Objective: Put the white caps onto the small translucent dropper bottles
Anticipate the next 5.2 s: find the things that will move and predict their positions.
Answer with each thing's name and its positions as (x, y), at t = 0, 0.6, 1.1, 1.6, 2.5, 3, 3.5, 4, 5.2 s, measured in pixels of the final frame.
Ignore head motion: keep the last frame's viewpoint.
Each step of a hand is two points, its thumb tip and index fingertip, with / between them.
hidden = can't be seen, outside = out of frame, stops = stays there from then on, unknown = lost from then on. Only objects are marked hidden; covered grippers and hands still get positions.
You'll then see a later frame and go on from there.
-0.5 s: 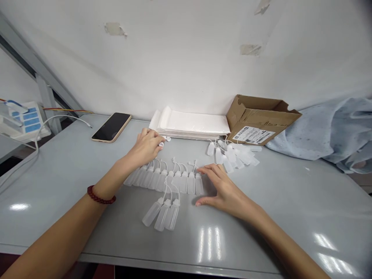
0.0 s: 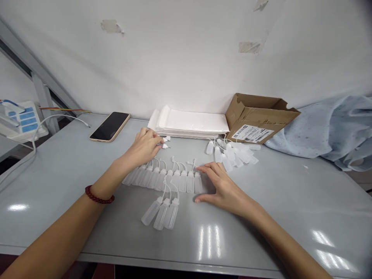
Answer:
translucent dropper bottle: (198, 183) (198, 183) (200, 183) (208, 176) (205, 186) (203, 190) (204, 189) (204, 189) (209, 201)
white needle cap: (165, 146) (165, 148) (166, 147) (190, 167) (197, 178) (195, 184) (195, 183) (196, 184) (200, 194)
left hand: (159, 145)/(163, 143) (162, 149)/(167, 148) (167, 149)/(167, 150) (193, 167)/(190, 166) (199, 178)/(198, 180) (194, 184)/(203, 186) (196, 183)/(199, 185) (199, 180)/(195, 190) (202, 196)/(198, 203)
right hand: (196, 199)/(195, 171) (195, 198)/(193, 172) (197, 194)/(195, 173) (205, 187)/(202, 165) (201, 192)/(197, 173) (199, 195)/(195, 177) (202, 194)/(196, 177) (202, 195)/(200, 181) (202, 205)/(205, 196)

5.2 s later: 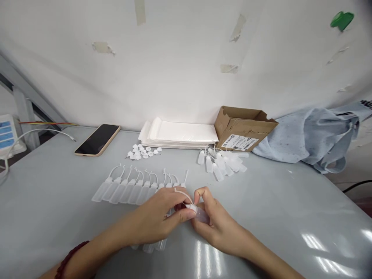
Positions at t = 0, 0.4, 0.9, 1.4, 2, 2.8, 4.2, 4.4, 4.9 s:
translucent dropper bottle: (201, 215) (200, 210) (196, 208) (220, 162) (224, 160) (222, 162) hidden hidden hidden
white needle cap: (192, 208) (190, 203) (187, 201) (218, 155) (222, 153) hidden hidden hidden hidden
translucent dropper bottle: (182, 196) (182, 196) (182, 196) (182, 196) (182, 196) (182, 196) (195, 185) (197, 185) (196, 192)
white needle cap: hidden hidden hidden hidden hidden (159, 161) (176, 176) (183, 178) (190, 182)
left hand: (193, 211)/(190, 218) (194, 204)/(188, 215) (190, 200)/(189, 210) (147, 153)/(151, 151) (156, 156)/(159, 157) (157, 161)/(160, 162) (179, 177)/(175, 178) (185, 180)/(183, 182) (192, 181)/(193, 185)
right hand: (194, 220)/(197, 209) (192, 211)/(193, 201) (187, 211)/(195, 220) (212, 170)/(219, 176) (215, 162)/(226, 157) (212, 166)/(221, 158) (191, 196)/(192, 173) (195, 196)/(195, 173) (198, 203)/(189, 182)

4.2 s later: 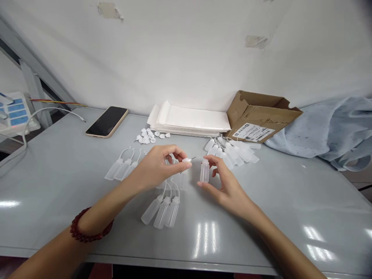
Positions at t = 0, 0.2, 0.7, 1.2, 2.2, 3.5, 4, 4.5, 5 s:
translucent dropper bottle: (205, 171) (207, 171) (206, 178) (204, 173) (203, 177) (202, 179) stops
white needle cap: (187, 161) (194, 164) (201, 167) (201, 166) (198, 174) (197, 176) stops
left hand: (189, 162)/(185, 163) (197, 165)/(193, 167) (204, 167)/(204, 171) (203, 166)/(201, 168) (200, 174)/(197, 179) (200, 178)/(199, 184) (199, 178)/(195, 188) stops
right hand: (201, 182)/(202, 160) (204, 182)/(205, 160) (207, 189)/(200, 167) (205, 184)/(197, 168) (206, 182)/(198, 168) (205, 184)/(195, 173) (202, 186)/(194, 175) stops

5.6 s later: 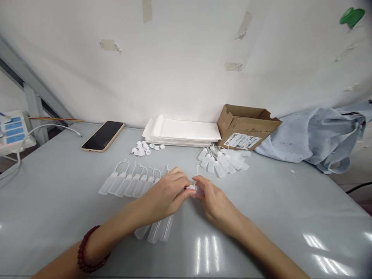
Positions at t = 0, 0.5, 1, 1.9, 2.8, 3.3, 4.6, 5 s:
translucent dropper bottle: (198, 189) (219, 155) (215, 153) hidden hidden hidden hidden hidden
white needle cap: (191, 187) (214, 149) (213, 148) hidden hidden hidden hidden hidden
translucent dropper bottle: (164, 228) (164, 228) (164, 228) (164, 228) (188, 200) (194, 191) (197, 189) (197, 189)
white needle cap: hidden hidden hidden (167, 157) (174, 170) (184, 184) (189, 185) (188, 184)
left hand: (193, 190)/(189, 199) (162, 149)/(163, 149) (166, 149)/(164, 152) (166, 158)/(167, 159) (177, 174)/(170, 170) (188, 187)/(185, 185) (186, 184)/(193, 189) (188, 180)/(188, 180)
right hand: (197, 194)/(190, 180) (215, 159)/(216, 152) (214, 153)/(216, 154) (157, 250)/(171, 214) (183, 214)/(189, 186) (194, 198)/(189, 181) (196, 193)/(190, 181) (195, 194)/(190, 182)

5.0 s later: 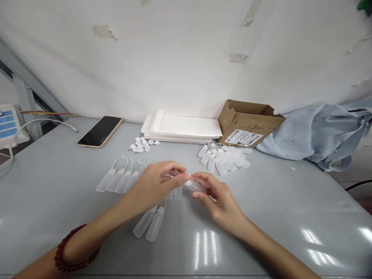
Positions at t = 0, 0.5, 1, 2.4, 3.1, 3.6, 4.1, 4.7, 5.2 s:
translucent dropper bottle: (197, 187) (197, 186) (195, 186) (198, 186) (213, 165) (234, 150) hidden hidden hidden
white needle cap: (188, 182) (186, 182) (186, 183) (188, 183) (204, 160) (229, 143) hidden hidden hidden
left hand: (188, 178)/(188, 178) (190, 185)/(185, 193) (187, 181)/(181, 191) (189, 184)/(187, 191) (169, 158)/(171, 155) (144, 146)/(148, 143) (146, 153)/(154, 152) (145, 158)/(158, 157) (153, 155)/(159, 156)
right hand: (195, 192)/(190, 180) (201, 190)/(189, 179) (198, 192)/(188, 181) (199, 188)/(189, 180) (213, 167)/(227, 146) (229, 149)/(236, 144) (210, 168)/(210, 160) (144, 261)/(162, 207) (153, 239)/(159, 209)

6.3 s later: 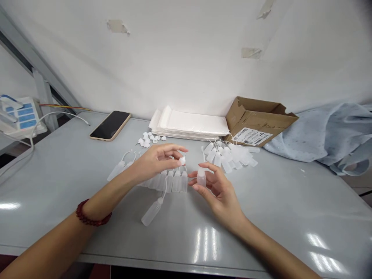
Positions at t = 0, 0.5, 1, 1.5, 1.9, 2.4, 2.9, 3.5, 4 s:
translucent dropper bottle: (201, 179) (199, 181) (197, 184) stops
white needle cap: (182, 160) (195, 170) (193, 174) (191, 175) (189, 177) (190, 177) (191, 175) (191, 178) (190, 180)
left hand: (183, 162)/(186, 155) (197, 174)/(194, 170) (195, 176)/(192, 173) (193, 176)/(195, 170) (192, 177)/(195, 170) (192, 176)/(193, 179) (194, 177)/(192, 182) (193, 177)/(186, 185) (193, 181)/(193, 186)
right hand: (196, 185)/(199, 167) (193, 188)/(197, 169) (190, 191)/(194, 174) (189, 193)/(194, 175) (189, 194)/(193, 175) (190, 191)/(194, 174) (192, 189)/(196, 173) (197, 190)/(193, 173) (195, 191)/(191, 162)

